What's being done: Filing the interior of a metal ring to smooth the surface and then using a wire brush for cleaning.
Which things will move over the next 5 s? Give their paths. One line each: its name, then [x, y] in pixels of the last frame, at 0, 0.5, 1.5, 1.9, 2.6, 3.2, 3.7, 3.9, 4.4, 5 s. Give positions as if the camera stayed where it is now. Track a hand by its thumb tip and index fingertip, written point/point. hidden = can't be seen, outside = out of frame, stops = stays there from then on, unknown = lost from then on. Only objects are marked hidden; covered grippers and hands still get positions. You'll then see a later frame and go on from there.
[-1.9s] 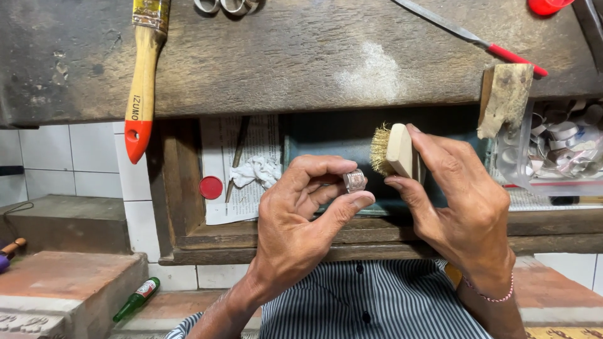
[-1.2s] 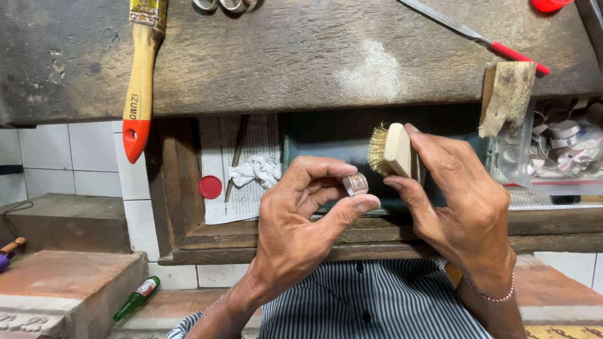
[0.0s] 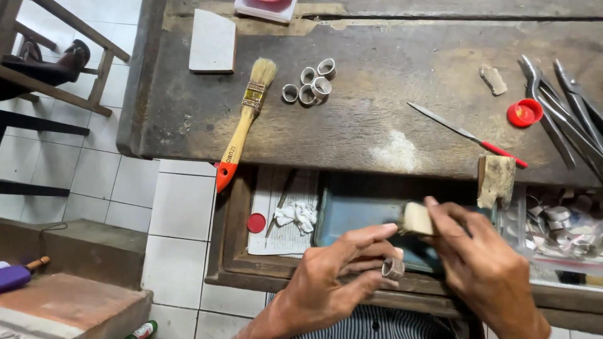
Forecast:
wooden wire brush: [419, 220] [420, 216] [368, 234] [291, 204] stops
patterned silver ring: [393, 268] [300, 113] [307, 121] stops
patterned silver ring: hidden hidden hidden hidden hidden hidden hidden hidden [588, 231] [468, 213]
left hand: [387, 271]/[387, 223] [309, 120]/[307, 92] [349, 260]/[336, 220] [290, 222]/[269, 205] [250, 214]/[231, 211] [428, 234]/[426, 216] [465, 234]/[464, 216] [456, 242]/[458, 222] [484, 250]/[496, 222] [470, 222]/[473, 198]
right hand: [435, 244]/[429, 210] [421, 235]/[434, 199] [427, 251]/[436, 219] [434, 247]/[428, 223] outside outside [573, 235]/outside [567, 239]/[598, 234] [588, 244]/outside [472, 221]/[486, 207]

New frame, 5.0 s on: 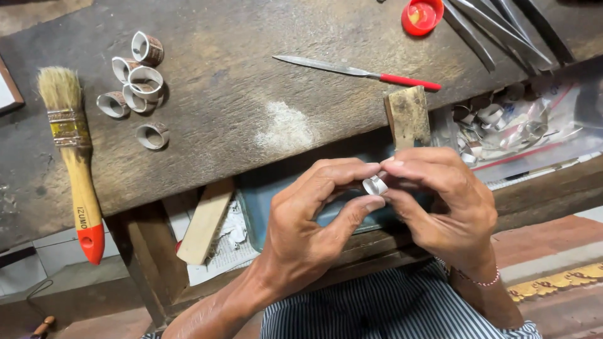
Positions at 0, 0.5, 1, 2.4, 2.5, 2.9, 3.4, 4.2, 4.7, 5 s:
left hand: [377, 200]/[373, 171] [386, 207]/[373, 179] [387, 212]/[375, 177] [378, 205]/[376, 176] [379, 205]/[376, 175] [385, 209]/[377, 182] [386, 206]/[374, 173] [386, 208]/[375, 177] [381, 207]/[373, 176] [374, 204]/[367, 174]
right hand: [386, 187]/[395, 168] [387, 191]/[391, 181] [391, 193]/[390, 183] [397, 195]/[390, 185] [397, 194]/[390, 186] [394, 194]/[390, 185] [395, 190]/[389, 186] [395, 196]/[390, 188] [396, 195]/[388, 187] [395, 195]/[387, 184]

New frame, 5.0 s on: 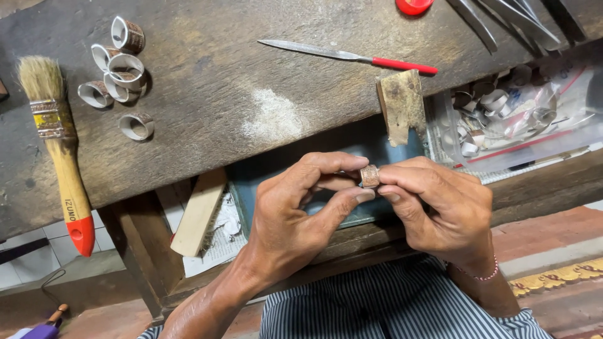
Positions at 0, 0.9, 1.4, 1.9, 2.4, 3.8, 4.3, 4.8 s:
left hand: [366, 195]/[358, 165] [366, 190]/[361, 157] [365, 193]/[361, 158] [372, 193]/[361, 163] [373, 194]/[360, 166] stops

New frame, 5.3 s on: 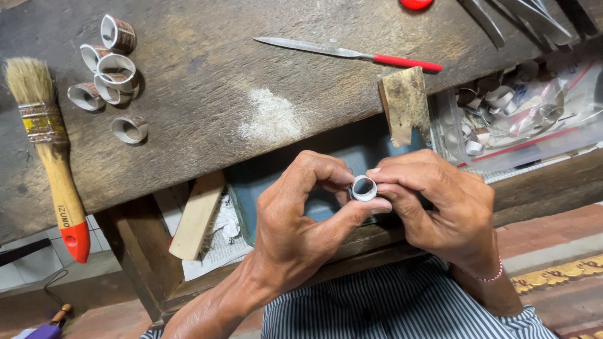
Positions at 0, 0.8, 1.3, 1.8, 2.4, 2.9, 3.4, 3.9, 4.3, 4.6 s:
patterned silver ring: [364, 188] [361, 179] [365, 173] [365, 175] [365, 174] [370, 174] [365, 175] [364, 175] [353, 174] [334, 171]
left hand: [376, 201]/[348, 189] [376, 200]/[357, 173] [358, 182]/[375, 174] [357, 176]/[377, 195] [353, 178]/[375, 179] [355, 184]/[370, 153] [367, 199]/[363, 160] [365, 196]/[360, 162] [358, 193]/[355, 157] [340, 186]/[329, 154]
right hand: [383, 186]/[377, 175] [386, 184]/[380, 174] [385, 183]/[388, 172] [384, 183]/[388, 173] [380, 185]/[385, 168] [369, 192]/[381, 180] [383, 184]/[381, 179] [382, 186]/[378, 178] [438, 194]/[434, 180] [521, 56]/[508, 46]

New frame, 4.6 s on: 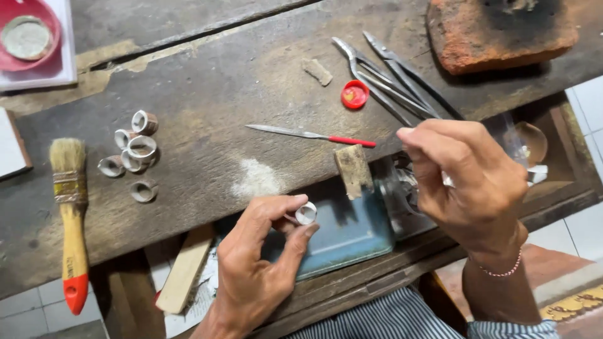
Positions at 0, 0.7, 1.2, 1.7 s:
patterned silver ring: [305, 214] [251, 198] stops
red-handled metal file: [311, 135] [312, 137] [313, 130] [320, 220]
left hand: [310, 225]/[301, 201] [256, 203]/[244, 189] [260, 205]/[246, 192] [255, 203]/[239, 186]
right hand: [411, 139]/[403, 133] [333, 129]/[319, 129] [331, 133]/[314, 117] [332, 235]/[319, 209]

